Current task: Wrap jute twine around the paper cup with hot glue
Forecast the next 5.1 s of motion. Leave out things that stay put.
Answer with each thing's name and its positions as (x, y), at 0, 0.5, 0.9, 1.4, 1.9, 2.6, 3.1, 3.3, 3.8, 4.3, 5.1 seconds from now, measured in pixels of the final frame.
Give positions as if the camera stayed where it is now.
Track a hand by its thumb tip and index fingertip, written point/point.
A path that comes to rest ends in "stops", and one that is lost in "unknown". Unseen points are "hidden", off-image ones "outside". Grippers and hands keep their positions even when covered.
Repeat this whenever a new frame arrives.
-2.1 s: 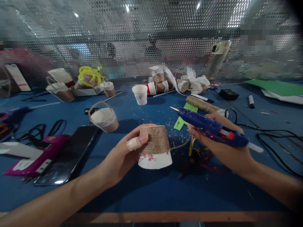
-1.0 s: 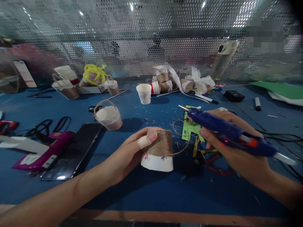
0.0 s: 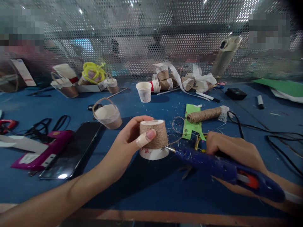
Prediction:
twine-wrapped paper cup: (154, 139) (154, 139) (154, 138) (153, 139) (152, 138) (159, 142) (160, 141) (162, 142) (165, 144) (168, 146) (168, 148)
blue hot glue gun: (225, 169) (223, 169) (222, 166) (224, 169) (238, 162) (220, 140) (214, 135) (212, 132) (208, 132) (206, 132) (211, 139)
left hand: (158, 128)/(153, 123) (155, 127)/(153, 122) (152, 126)/(152, 119) (149, 125)/(154, 119) (149, 121)/(154, 118) (158, 129)/(160, 122) (158, 129)/(158, 121) (158, 130)/(159, 122) (161, 133)/(161, 127) (163, 135)/(164, 130) (166, 139)/(167, 129)
right hand: (207, 158)/(215, 162) (207, 158)/(217, 163) (209, 155)/(219, 162) (209, 158)/(219, 163) (211, 160)/(226, 163) (189, 156)/(196, 152) (186, 149)/(193, 150) (186, 148)/(192, 148) (185, 146)/(189, 147) (184, 145)/(189, 144) (185, 147)/(189, 144)

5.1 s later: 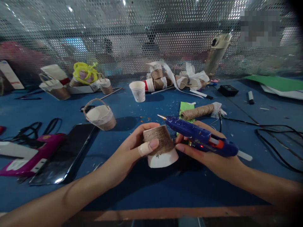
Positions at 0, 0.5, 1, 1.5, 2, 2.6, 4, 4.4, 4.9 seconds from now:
twine-wrapped paper cup: (160, 146) (152, 141) (157, 148) (152, 141) (149, 138) (150, 136) (149, 136) (148, 136) (146, 137)
blue hot glue gun: (201, 136) (207, 125) (233, 128) (212, 119) (226, 159) (216, 157) (213, 163) (211, 158) (209, 152)
left hand: (157, 138)/(159, 128) (149, 131)/(154, 128) (154, 137)/(161, 131) (148, 127)/(156, 127) (145, 127)/(154, 124) (146, 128)/(149, 120) (147, 128)/(147, 120) (145, 126)/(144, 124) (142, 125)/(144, 124)
right hand: (177, 145)/(181, 142) (188, 128)/(190, 127) (194, 129)/(198, 125) (190, 124)/(195, 121) (201, 158)/(209, 160) (197, 152)/(206, 155) (200, 149)/(207, 157) (200, 151)/(207, 154) (196, 150)/(207, 155)

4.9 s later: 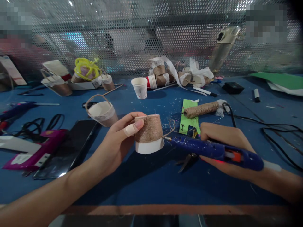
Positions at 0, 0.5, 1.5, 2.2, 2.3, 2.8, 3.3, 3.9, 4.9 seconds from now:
twine-wrapped paper cup: (149, 134) (153, 136) (158, 140) (164, 144) (164, 144) (165, 142) (161, 139) (157, 139) (159, 148)
blue hot glue gun: (213, 150) (233, 133) (211, 127) (208, 127) (208, 127) (207, 127) (209, 128) (210, 127) (223, 132)
left hand: (145, 121)/(146, 121) (147, 123)/(149, 123) (154, 128)/(152, 126) (158, 138)/(156, 134) (158, 138)/(156, 134) (156, 136)/(158, 130) (152, 126)/(156, 124) (156, 129)/(157, 128) (163, 135)/(165, 135)
right hand: (199, 148)/(211, 152) (199, 135)/(202, 136) (183, 144)/(190, 142) (183, 141)/(188, 136) (183, 141)/(187, 135) (183, 141)/(187, 135) (182, 150)/(179, 128) (186, 135)/(187, 129) (190, 136)/(193, 125)

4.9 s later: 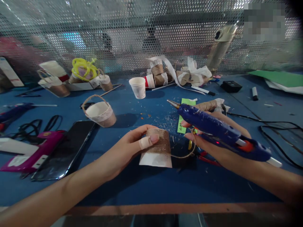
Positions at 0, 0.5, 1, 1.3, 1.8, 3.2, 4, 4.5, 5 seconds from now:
twine-wrapped paper cup: (157, 148) (159, 153) (161, 150) (157, 143) (153, 139) (148, 137) stops
blue hot glue gun: (220, 131) (251, 132) (229, 136) (210, 126) (232, 150) (223, 153) (221, 154) (222, 158) (223, 157)
spool of jute twine: (202, 107) (193, 105) (194, 99) (192, 103) stops
left hand: (160, 135)/(163, 135) (162, 142)/(163, 136) (160, 135)/(164, 136) (151, 128)/(161, 130) (150, 126)/(159, 127) (146, 126)/(149, 125) (143, 127)/(146, 121) (146, 130)/(147, 123) (141, 127)/(144, 123)
right hand: (187, 135)/(190, 124) (197, 126)/(202, 127) (193, 137)/(203, 136) (188, 129)/(194, 130) (200, 152)/(213, 156) (199, 154)/(213, 154) (201, 153)/(214, 154) (201, 152)/(214, 157) (200, 147)/(213, 152)

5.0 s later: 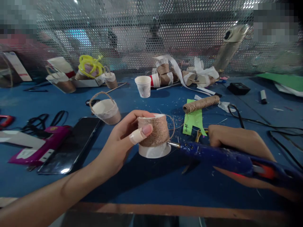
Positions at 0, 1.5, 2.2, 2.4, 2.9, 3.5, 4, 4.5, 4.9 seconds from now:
twine-wrapped paper cup: (154, 136) (152, 136) (153, 134) (155, 135) (152, 134) (153, 134) (154, 136) (156, 138) (170, 149)
blue hot glue gun: (233, 161) (233, 160) (230, 160) (233, 164) (228, 160) (229, 161) (233, 165) (240, 134) (210, 126)
left hand: (150, 125)/(152, 121) (148, 123)/(152, 119) (151, 123)/(155, 115) (152, 124)/(156, 114) (147, 121)/(153, 112) (149, 122)/(153, 114) (148, 123)/(154, 115) (149, 123)/(157, 115) (169, 135)/(171, 129)
right hand: (207, 149)/(223, 155) (207, 149)/(221, 154) (209, 154)/(220, 155) (208, 152)/(221, 158) (208, 154)/(220, 157) (208, 154)/(219, 157) (208, 156)/(222, 160) (205, 137)/(214, 144) (185, 141)/(183, 126)

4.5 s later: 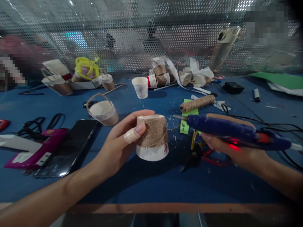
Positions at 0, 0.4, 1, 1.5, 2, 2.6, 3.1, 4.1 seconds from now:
twine-wrapped paper cup: (152, 137) (166, 148) (164, 143) (157, 137) (159, 137) (163, 140) (166, 143) (157, 134)
blue hot glue gun: (232, 131) (204, 124) (213, 134) (223, 128) (214, 124) (212, 125) (210, 127) (210, 131)
left hand: (145, 124)/(153, 116) (165, 135)/(168, 129) (162, 129)/(164, 126) (154, 125)/(156, 120) (155, 126)/(157, 121) (156, 130)/(156, 125) (160, 136)/(159, 130) (154, 116)/(163, 120)
right hand: (200, 136)/(208, 142) (181, 140)/(178, 126) (185, 139)/(189, 133) (187, 144)/(198, 140) (185, 138)/(191, 141) (183, 138)/(195, 141) (181, 141)/(192, 139) (181, 144)/(184, 136)

